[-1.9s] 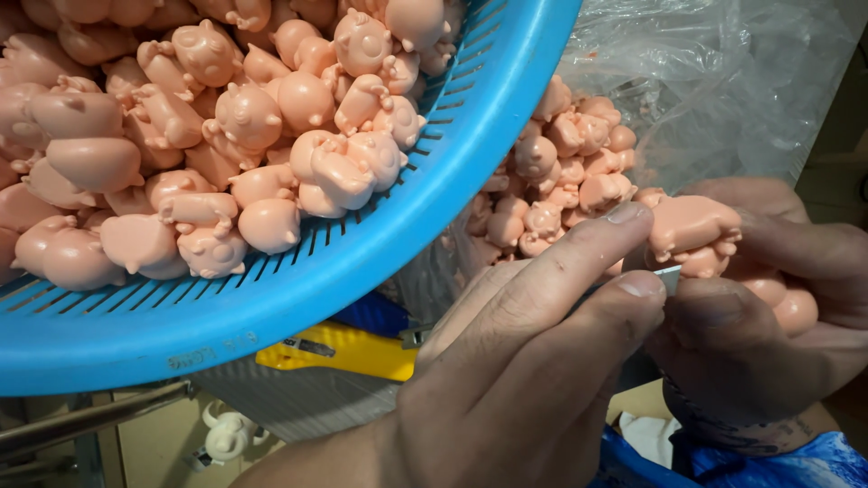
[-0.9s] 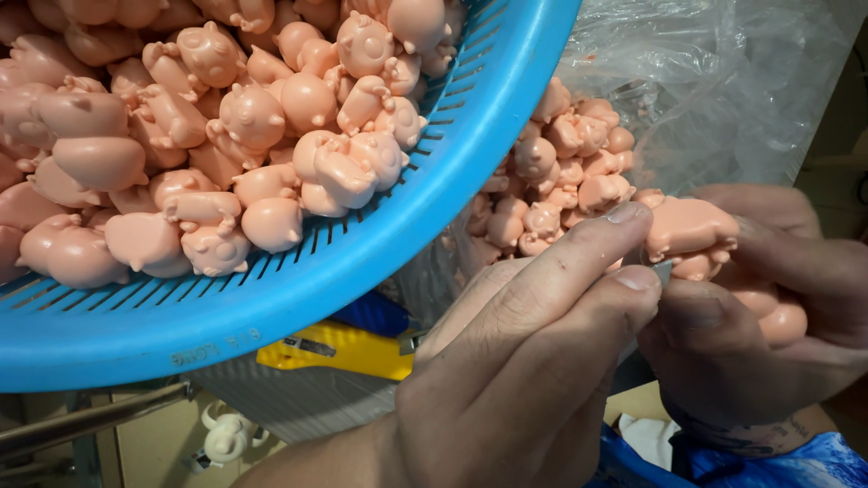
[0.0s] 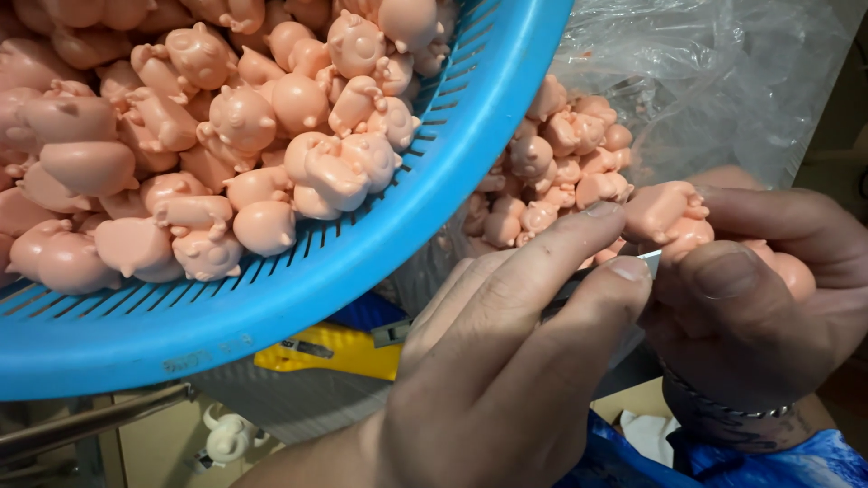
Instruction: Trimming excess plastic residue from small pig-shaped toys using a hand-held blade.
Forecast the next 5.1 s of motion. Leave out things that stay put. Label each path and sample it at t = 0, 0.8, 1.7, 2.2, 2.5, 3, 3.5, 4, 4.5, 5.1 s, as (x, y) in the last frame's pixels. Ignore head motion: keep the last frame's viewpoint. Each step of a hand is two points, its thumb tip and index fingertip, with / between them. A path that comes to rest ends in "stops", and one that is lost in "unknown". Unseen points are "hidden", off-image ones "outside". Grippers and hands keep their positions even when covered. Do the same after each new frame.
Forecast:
small metal trimming blade: (640, 266) (647, 274) (561, 319) (505, 282) (527, 263) (523, 269) (523, 291) (580, 268) (619, 277) (611, 277)
pink plastic pig toy: (669, 222) (670, 239) (655, 286) (645, 266) (655, 257) (659, 254) hidden hidden hidden hidden
pink plastic pig toy: hidden hidden hidden hidden hidden hidden (810, 191) (670, 227) (649, 253) (666, 261)
handful of pink pig toys: (783, 271) (776, 298) (751, 289) (739, 283) (752, 261) (754, 262) (753, 264) (721, 244) (715, 255) (723, 266)
left hand: (635, 303)/(636, 273) (630, 308)/(643, 279) (642, 323)/(626, 247) (578, 257)/(601, 271) (578, 266)/(605, 267) (581, 280)/(603, 252) (597, 313)/(586, 231) (605, 298)/(617, 201) (603, 304)/(606, 262) (586, 306)/(598, 271)
right hand: (716, 266)/(694, 204) (702, 295)/(703, 227) (732, 310)/(675, 233) (682, 313)/(663, 216) (716, 285)/(668, 218) (714, 294)/(676, 201) (816, 193)/(776, 187) (694, 272)/(627, 154) (664, 303)/(649, 194) (715, 281)/(648, 213)

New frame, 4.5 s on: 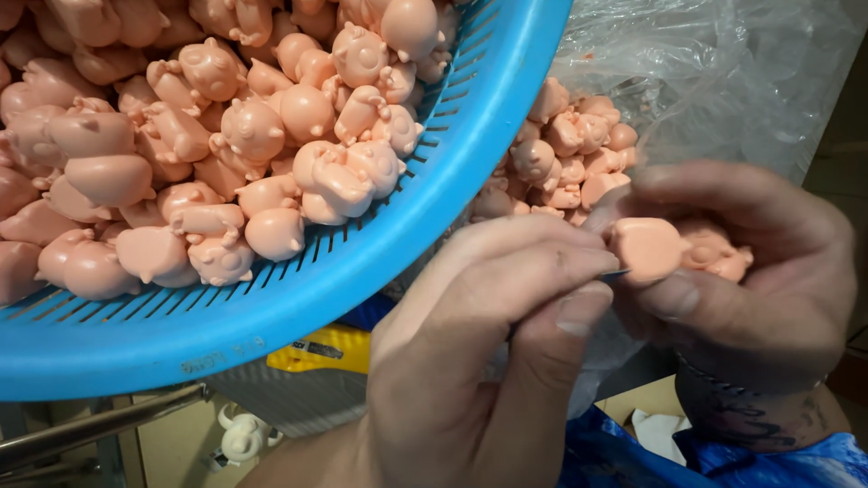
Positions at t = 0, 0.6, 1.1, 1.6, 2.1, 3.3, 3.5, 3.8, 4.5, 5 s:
small metal trimming blade: (608, 275) (603, 276) (595, 279) (610, 279) (625, 279) (562, 333) (568, 333) (576, 334) (583, 303) (589, 279)
pink plastic pig toy: (648, 251) (664, 259) (660, 262) (664, 256) (663, 254) (664, 255) (662, 260) (670, 256) (661, 256) (644, 250)
left hand: (593, 302)/(595, 261) (578, 303)/(591, 270) (570, 303)/(583, 303) (609, 306)/(611, 277) (608, 304)/(613, 281) (638, 314)/(637, 292) (615, 327)/(634, 292) (649, 304)/(647, 290) (590, 310)/(616, 291) (563, 305)/(575, 298)
right hand: (664, 300)/(647, 193) (713, 278)/(646, 211) (688, 278)/(650, 213) (704, 274)/(656, 204) (699, 276)/(653, 213) (697, 272)/(645, 214) (701, 281)/(637, 217) (711, 275)/(643, 219) (686, 264)/(637, 213) (675, 262)/(627, 208)

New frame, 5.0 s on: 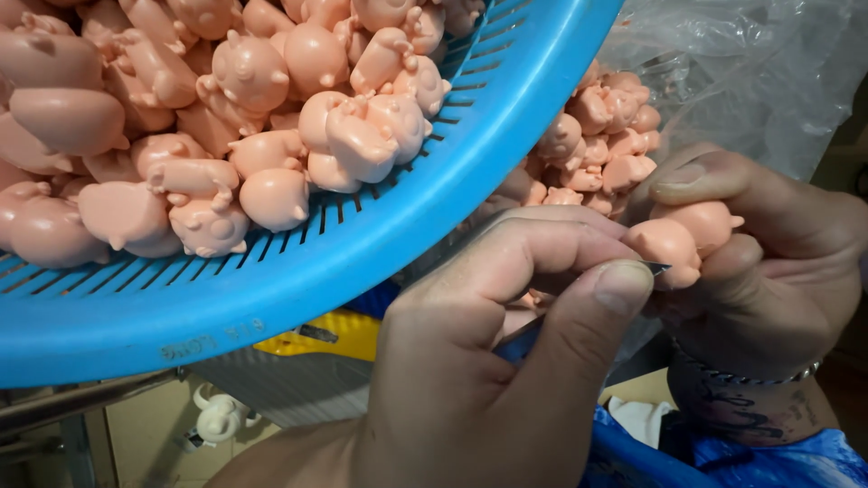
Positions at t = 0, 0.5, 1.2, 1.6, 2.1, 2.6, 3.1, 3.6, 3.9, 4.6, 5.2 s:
small metal trimming blade: (652, 268) (643, 267) (650, 267) (657, 275) (663, 281) (663, 263) (642, 250) (699, 269) (685, 265) (656, 241) (652, 240)
pink plastic pig toy: (682, 240) (668, 235) (668, 231) (666, 231) (666, 229) (663, 233) (680, 267) (708, 241) (681, 236) (678, 249) (672, 251)
handful of pink pig toys: hidden hidden hidden hidden hidden (735, 242) (740, 245) (744, 248) (746, 250) (743, 256) (741, 261)
left hand: (621, 297)/(629, 290) (633, 298)/(632, 301) (623, 286)/(621, 281) (626, 290)/(623, 285) (643, 297)/(639, 298) (652, 284)/(640, 253) (625, 271)/(609, 230) (685, 296)/(676, 257) (659, 280)/(654, 242) (635, 271)/(618, 236) (634, 275)/(621, 244)
right hand: (721, 254)/(663, 193) (701, 240)/(647, 188) (716, 236)/(643, 188) (722, 237)/(641, 190) (724, 233)/(643, 186) (682, 273)/(662, 197) (724, 292)/(685, 207) (796, 253)/(750, 176) (716, 290)/(672, 157) (677, 275)/(660, 191) (662, 271)/(654, 189)

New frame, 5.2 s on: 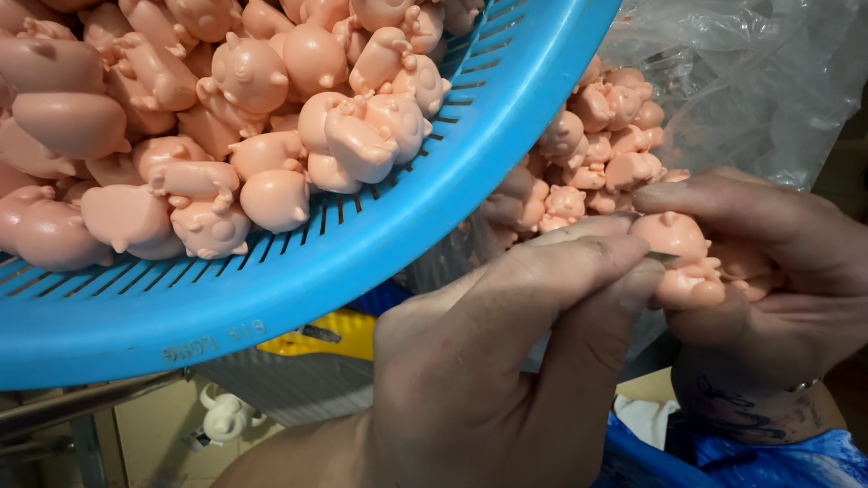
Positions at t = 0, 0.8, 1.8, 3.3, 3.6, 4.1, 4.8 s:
small metal trimming blade: (658, 258) (668, 263) hidden (613, 318) (620, 320) (631, 313) (637, 326)
pink plastic pig toy: (677, 259) (683, 258) (679, 263) (703, 270) (698, 264) (697, 268) (703, 258)
handful of pink pig toys: (746, 270) (748, 265) (751, 269) (772, 265) stops
left hand: (639, 292)/(626, 262) (645, 297)/(652, 262) (657, 304)/(657, 280) (696, 327)/(713, 301) (702, 320)/(722, 300) (719, 302)/(724, 282) (732, 355)/(743, 323)
right hand: (666, 279)/(659, 196) (675, 275)/(663, 197) (681, 308)/(663, 200) (693, 321)/(695, 199) (704, 320)/(699, 192) (696, 328)/(697, 202) (757, 313)/(710, 164)

